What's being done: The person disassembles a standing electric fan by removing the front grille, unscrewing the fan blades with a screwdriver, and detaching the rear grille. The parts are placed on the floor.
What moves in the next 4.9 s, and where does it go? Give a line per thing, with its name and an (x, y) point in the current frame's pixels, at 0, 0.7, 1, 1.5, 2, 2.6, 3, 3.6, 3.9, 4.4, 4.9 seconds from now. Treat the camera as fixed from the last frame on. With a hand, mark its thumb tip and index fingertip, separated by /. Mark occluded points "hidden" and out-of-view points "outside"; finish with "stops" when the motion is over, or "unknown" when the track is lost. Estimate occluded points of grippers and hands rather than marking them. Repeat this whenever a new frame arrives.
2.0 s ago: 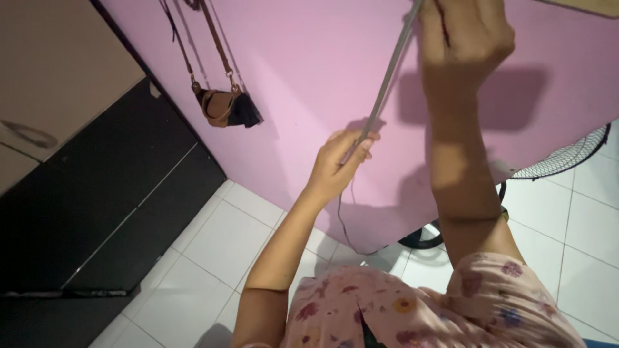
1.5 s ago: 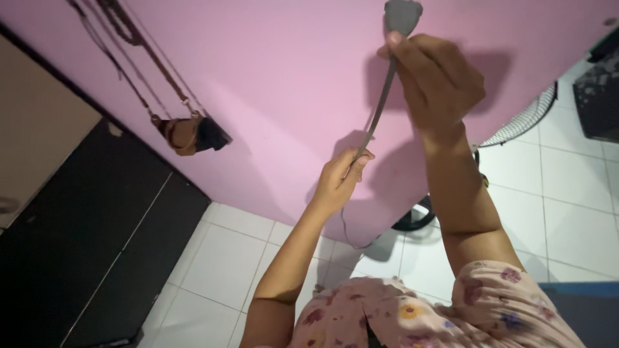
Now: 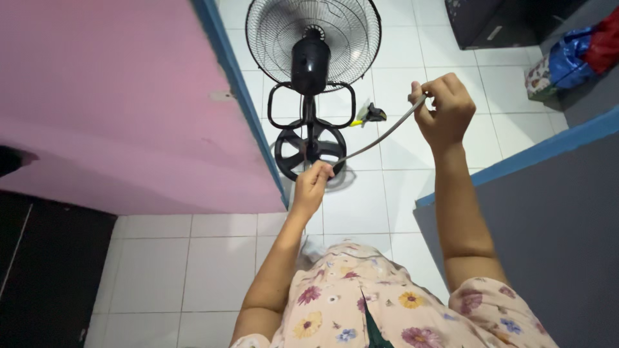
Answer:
grey power cord with plug: (383, 137) (377, 45) outside outside outside outside outside (360, 16) (365, 18) outside outside
left hand: (328, 166)/(330, 175) (338, 100)/(338, 118) (327, 57)/(330, 76) (313, 41)/(313, 53) (298, 31)/(294, 30) (305, 18)/(304, 14) (315, 31)/(313, 27) (319, 52)/(311, 41) (328, 60)/(312, 46) (350, 55)/(332, 44) (392, 6)/outside
right hand: (413, 84)/(423, 96) (388, 75)/(398, 78) (362, 58)/(369, 57) (363, 1)/(364, 4) (376, 5)/(379, 6) (369, 43)/(373, 48) (368, 61)/(370, 64) (369, 76)/(366, 73) (370, 80)/(362, 66) (382, 72)/(371, 53) (417, 36)/(405, 26)

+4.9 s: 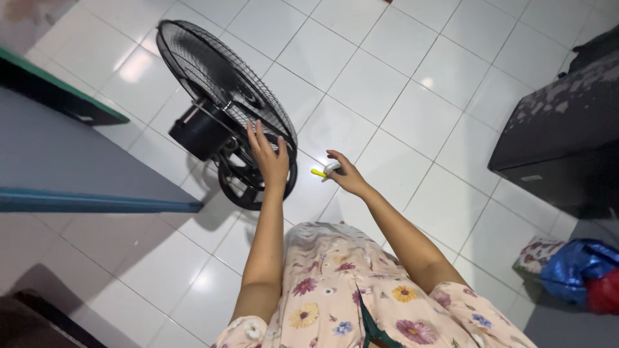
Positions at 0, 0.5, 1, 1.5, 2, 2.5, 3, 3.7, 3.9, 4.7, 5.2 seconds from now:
left hand: (282, 138)/(259, 121) (298, 126)/(274, 112) (280, 90)/(249, 79) (273, 83)/(245, 72) (272, 72)/(246, 70) (297, 60)/(276, 68) (312, 61)/(293, 70) (269, 36)/(248, 44) (244, 26)/(223, 33) (204, 8)/(194, 9) (195, 10)/(191, 16)
right hand: (328, 174)/(329, 152) (339, 157)/(334, 134) (326, 116)/(321, 85) (308, 86)/(301, 55) (300, 58)/(287, 32) (320, 22)/outside (324, 23)/(305, 2) (278, 3)/outside outside (170, 12)/(155, 8) (157, 24)/(155, 33)

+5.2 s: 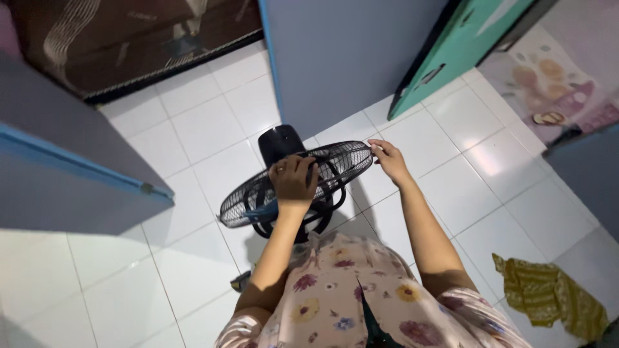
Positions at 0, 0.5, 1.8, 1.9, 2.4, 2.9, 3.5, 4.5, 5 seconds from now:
left hand: (316, 166)/(311, 160) (331, 169)/(323, 159) (360, 163)/(351, 149) (360, 161)/(350, 149) (359, 164)/(350, 150) (357, 164)/(351, 148) (358, 163)/(350, 148) (358, 170)/(348, 148) (307, 179)/(300, 174)
right hand: (374, 147)/(369, 143) (376, 151)/(369, 146) (367, 149)/(370, 149) (366, 149)/(369, 149) (366, 151)/(373, 150) (371, 141)/(367, 143) (370, 141)/(376, 151) (357, 153)/(354, 144) (339, 163)/(336, 159)

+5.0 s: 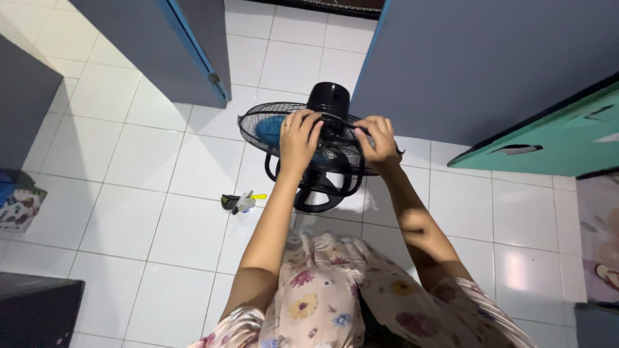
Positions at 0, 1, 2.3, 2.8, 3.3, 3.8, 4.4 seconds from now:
left hand: (321, 123)/(318, 115) (248, 116)/(246, 109) (242, 119)/(244, 121) (246, 121)/(240, 124) (244, 127)/(244, 119) (244, 129)/(251, 125) (244, 130)/(249, 127)
right hand: (357, 132)/(357, 126) (285, 110)/(283, 109) (244, 120)/(242, 113) (240, 118)/(238, 112) (233, 114)/(240, 109) (238, 132)/(250, 127) (241, 132)/(246, 129)

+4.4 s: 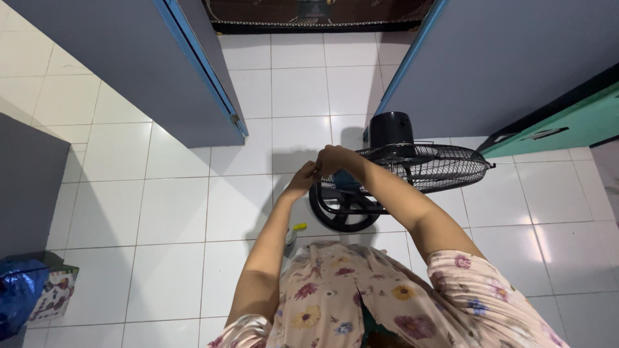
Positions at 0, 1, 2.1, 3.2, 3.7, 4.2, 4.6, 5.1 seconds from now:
left hand: (319, 174)/(323, 170) (321, 170)/(322, 164) (317, 171)/(315, 165) (315, 173)/(320, 164) (321, 173)/(326, 175) (332, 171)/(336, 173) (332, 173)/(333, 173) (326, 172)/(332, 175)
right hand: (320, 177)/(321, 172) (317, 178)/(319, 170) (317, 171)/(320, 160) (321, 173)/(322, 166) (325, 174)/(323, 168) (325, 172)/(322, 163) stops

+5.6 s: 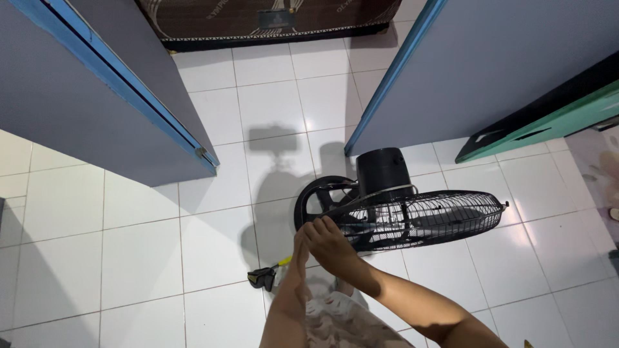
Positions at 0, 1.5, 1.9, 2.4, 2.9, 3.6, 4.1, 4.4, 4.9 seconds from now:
black standing fan: (397, 215) (397, 215) (392, 215) (395, 220) (402, 229) (392, 215) (388, 216) (389, 213) (394, 210)
left hand: (317, 225)/(320, 221) (294, 231)/(301, 221) (304, 237)/(306, 226) (356, 253)/(326, 242) (419, 259)/(382, 256) (495, 243)/(491, 225) (518, 222)/(522, 205) (516, 215)/(515, 203) (518, 208)/(513, 197)
right hand: (316, 242)/(312, 230) (315, 248)/(316, 241) (365, 243)/(367, 237) (444, 250)/(451, 229) (497, 248)/(513, 222) (507, 223)/(510, 201) (513, 210)/(511, 202) (509, 209)/(505, 200) (492, 200)/(485, 192)

